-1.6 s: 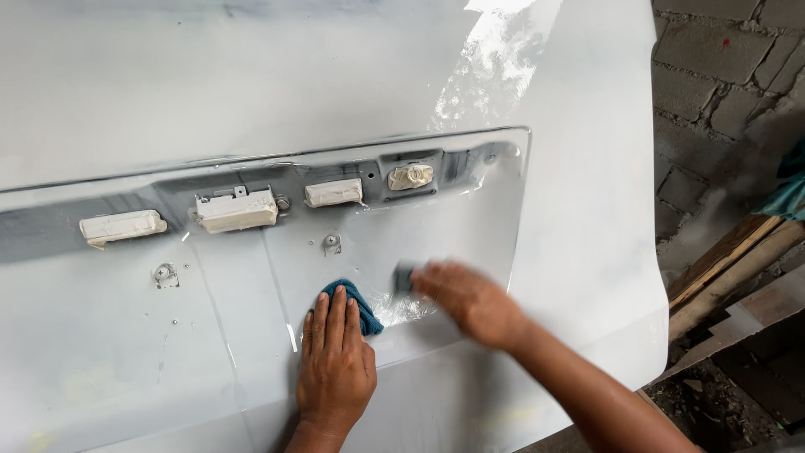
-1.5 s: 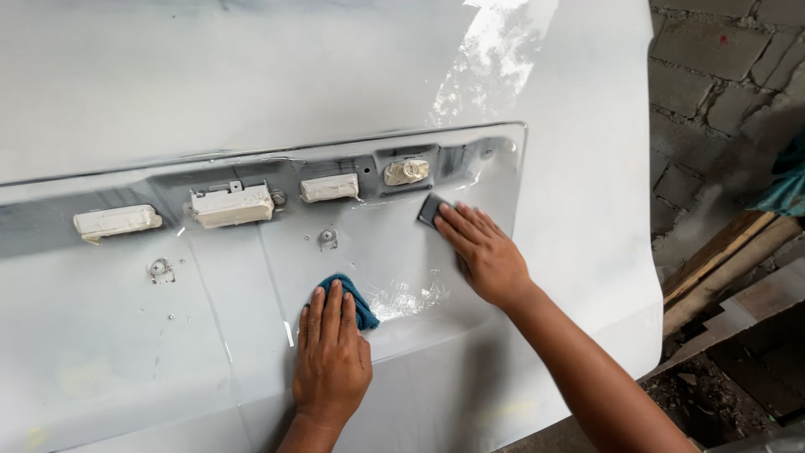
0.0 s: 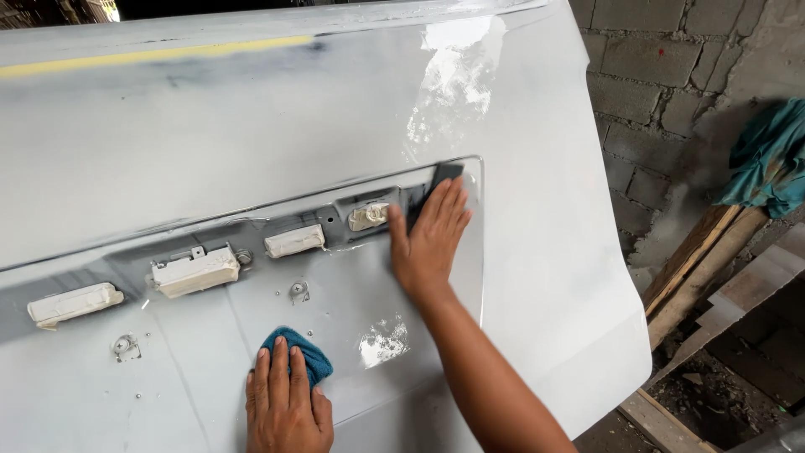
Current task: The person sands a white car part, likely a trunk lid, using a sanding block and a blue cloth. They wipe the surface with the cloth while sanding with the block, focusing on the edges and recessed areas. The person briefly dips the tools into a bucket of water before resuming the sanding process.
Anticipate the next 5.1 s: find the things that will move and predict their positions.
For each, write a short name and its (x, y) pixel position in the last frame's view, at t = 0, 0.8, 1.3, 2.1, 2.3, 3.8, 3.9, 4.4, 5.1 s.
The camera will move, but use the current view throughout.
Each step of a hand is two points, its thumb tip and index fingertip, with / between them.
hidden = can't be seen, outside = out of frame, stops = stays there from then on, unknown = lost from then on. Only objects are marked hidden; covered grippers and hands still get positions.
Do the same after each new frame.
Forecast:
dark gray sanding block: (444, 182) (419, 183) (428, 191) (477, 178) (395, 203) (370, 207) (329, 225) (470, 179) (394, 193)
blue cloth: (297, 357) (401, 290) (423, 279) (431, 281) (431, 286) (434, 294) (433, 293) stops
left hand: (313, 391)/(293, 348) (417, 311)/(411, 275) (447, 305)/(430, 271) (452, 305)/(437, 275) (450, 306)/(433, 275) (443, 309)/(429, 278) (440, 312)/(430, 281) (446, 309)/(427, 279) (448, 311)/(430, 280)
right hand: (390, 208)/(446, 181) (398, 231)/(435, 181) (437, 207)/(422, 189) (474, 199)/(457, 181) (401, 217)/(379, 204) (378, 222)/(356, 209) (349, 236)/(321, 221) (477, 199)/(463, 179) (402, 221)/(375, 202)

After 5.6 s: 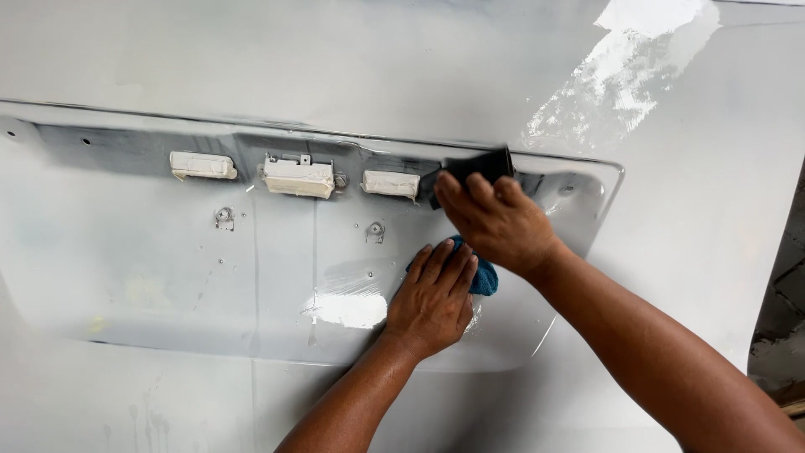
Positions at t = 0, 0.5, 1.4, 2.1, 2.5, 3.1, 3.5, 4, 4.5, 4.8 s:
dark gray sanding block: (472, 172) (445, 171) (446, 170) (465, 151) (447, 174) (440, 174) (451, 157) (450, 163) (450, 165) (460, 148)
blue cloth: (465, 266) (465, 266) (427, 240) (428, 237) (429, 236) (430, 236) (428, 235) stops
left hand: (472, 298)/(470, 257) (469, 297)/(470, 257) (425, 271)/(424, 234) (425, 268)/(425, 231) (427, 268)/(426, 231) (430, 268)/(425, 230) (425, 267)/(425, 231) (428, 265)/(427, 229) stops
right hand: (464, 204)/(446, 180) (452, 216)/(429, 199) (445, 198)/(446, 144) (462, 176)/(477, 123) (456, 186)/(457, 159) (439, 192)/(448, 171) (444, 174)/(460, 159) (445, 180)/(462, 167) (446, 176)/(464, 164) (451, 166)/(475, 146)

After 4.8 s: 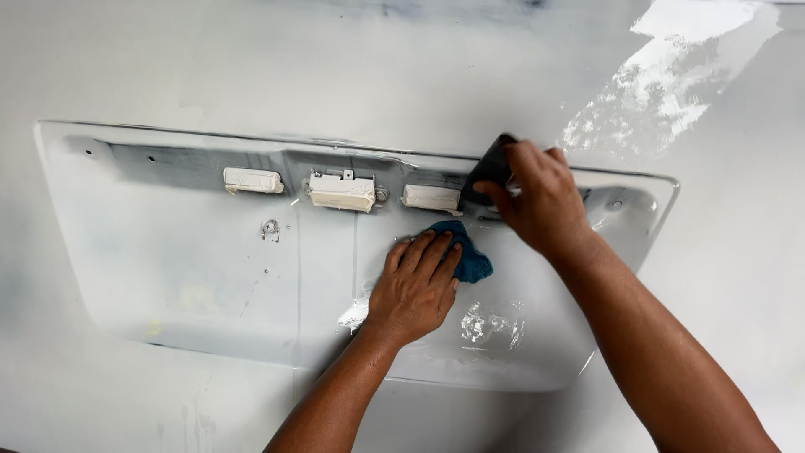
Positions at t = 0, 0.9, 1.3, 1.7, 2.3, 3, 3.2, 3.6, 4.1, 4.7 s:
dark gray sanding block: (487, 172) (492, 179) (467, 199) (486, 168) (463, 172) (482, 154) (588, 135) (575, 192) (608, 181) (585, 198)
blue cloth: (458, 252) (459, 253) (451, 251) (454, 254) (453, 253) (456, 255) (454, 255) (500, 262) (510, 262) (511, 262)
left hand: (456, 283)/(455, 247) (456, 284)/(456, 249) (454, 275)/(450, 243) (459, 283)/(452, 249) (458, 285)/(451, 251) (461, 284)/(455, 250) (460, 284)/(454, 250) (504, 293)/(503, 258) (512, 291)/(513, 256) (513, 292)/(514, 257)
right hand: (478, 189)/(502, 170) (480, 192)/(509, 179) (465, 220)/(483, 196) (466, 193)/(492, 168) (466, 192)/(474, 164) (468, 188)/(479, 157) (557, 146)/(608, 112) (551, 203)/(588, 171) (570, 208)/(602, 190) (561, 214)/(597, 189)

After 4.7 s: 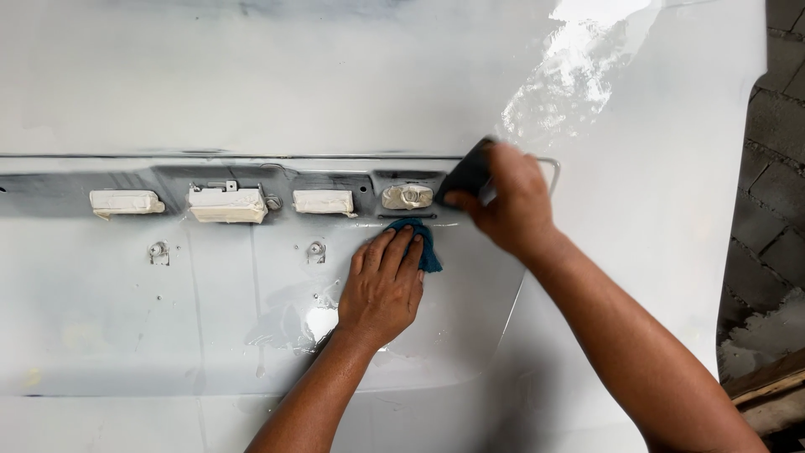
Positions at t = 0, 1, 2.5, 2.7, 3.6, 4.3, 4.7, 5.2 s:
dark gray sanding block: (468, 174) (509, 155) (507, 156) (492, 175) (523, 149) (530, 165) (540, 158) (569, 133)
blue cloth: (414, 244) (446, 250) (458, 245) (460, 245) (489, 233) (503, 236) stops
left hand: (419, 272)/(416, 238) (451, 282)/(450, 245) (465, 274)/(460, 239) (465, 276)/(461, 241) (499, 266)/(495, 227) (513, 270)/(506, 231) stops
right hand: (451, 191)/(476, 164) (482, 183)/(512, 154) (503, 179)/(505, 151) (501, 184)/(493, 163) (512, 183)/(518, 138) (522, 204)/(525, 146) (526, 179)/(544, 122) (549, 166)/(574, 109)

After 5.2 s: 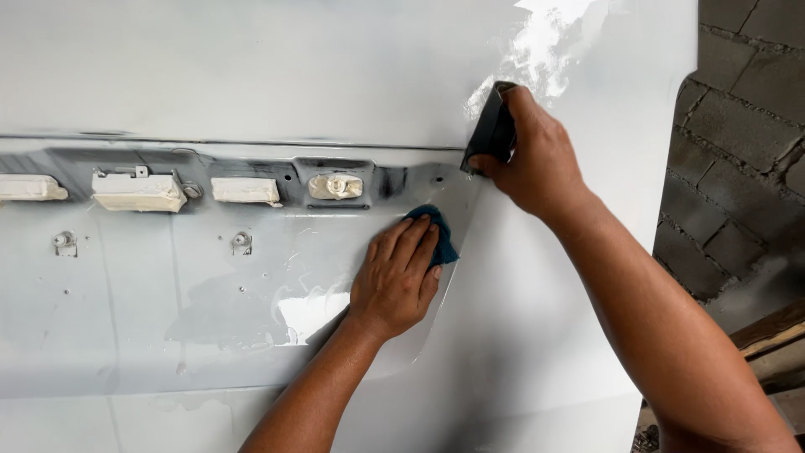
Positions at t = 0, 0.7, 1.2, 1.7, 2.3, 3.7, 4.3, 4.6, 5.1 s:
dark gray sanding block: (492, 130) (496, 169) (518, 131) (439, 239) (442, 220) (336, 219) (325, 219) (341, 209) (348, 205)
blue cloth: (430, 234) (430, 235) (425, 243) (370, 258) (352, 261) (297, 253) (287, 259) stops
left hand: (439, 267)/(434, 229) (439, 268)/(432, 231) (434, 276)/(430, 237) (366, 290)/(365, 250) (354, 294)/(351, 253) (296, 285)/(288, 246) (290, 290)/(280, 254) stops
right hand: (474, 162)/(496, 105) (481, 199)/(505, 131) (487, 155)/(530, 105) (416, 266)/(456, 212) (417, 258)/(423, 226) (325, 240)/(309, 215) (321, 239)/(296, 215) (334, 236)/(312, 212) (339, 230)/(315, 203)

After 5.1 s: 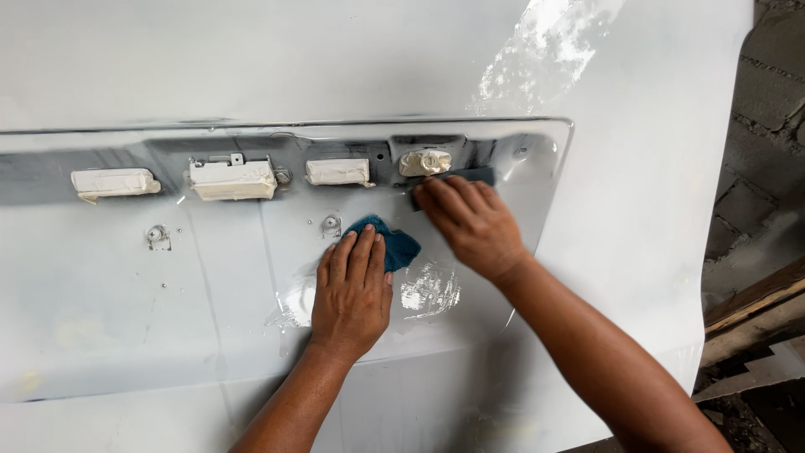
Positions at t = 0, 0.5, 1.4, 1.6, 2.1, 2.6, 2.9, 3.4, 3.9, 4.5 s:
dark gray sanding block: (453, 186) (447, 190) (379, 221) (468, 210) (458, 314) (418, 326) (392, 325) (449, 324) (459, 229) (370, 260)
blue cloth: (385, 244) (384, 244) (324, 270) (318, 271) (302, 269) (296, 278) stops
left hand: (389, 276)/(377, 238) (388, 277)/(376, 238) (333, 300)/(317, 263) (331, 301)/(319, 264) (313, 306)/(298, 266) (300, 307)/(288, 277) (301, 310)/(287, 278) (303, 309)/(290, 278) (305, 308)/(289, 276) (312, 310)/(294, 274)
right hand: (441, 212)/(420, 185) (435, 216)/(416, 187) (348, 272)/(350, 217) (424, 253)/(441, 202) (432, 383)/(422, 321) (384, 381)/(396, 319) (342, 387)/(364, 318) (400, 366)/(426, 312) (417, 304)/(429, 235) (352, 323)/(346, 254)

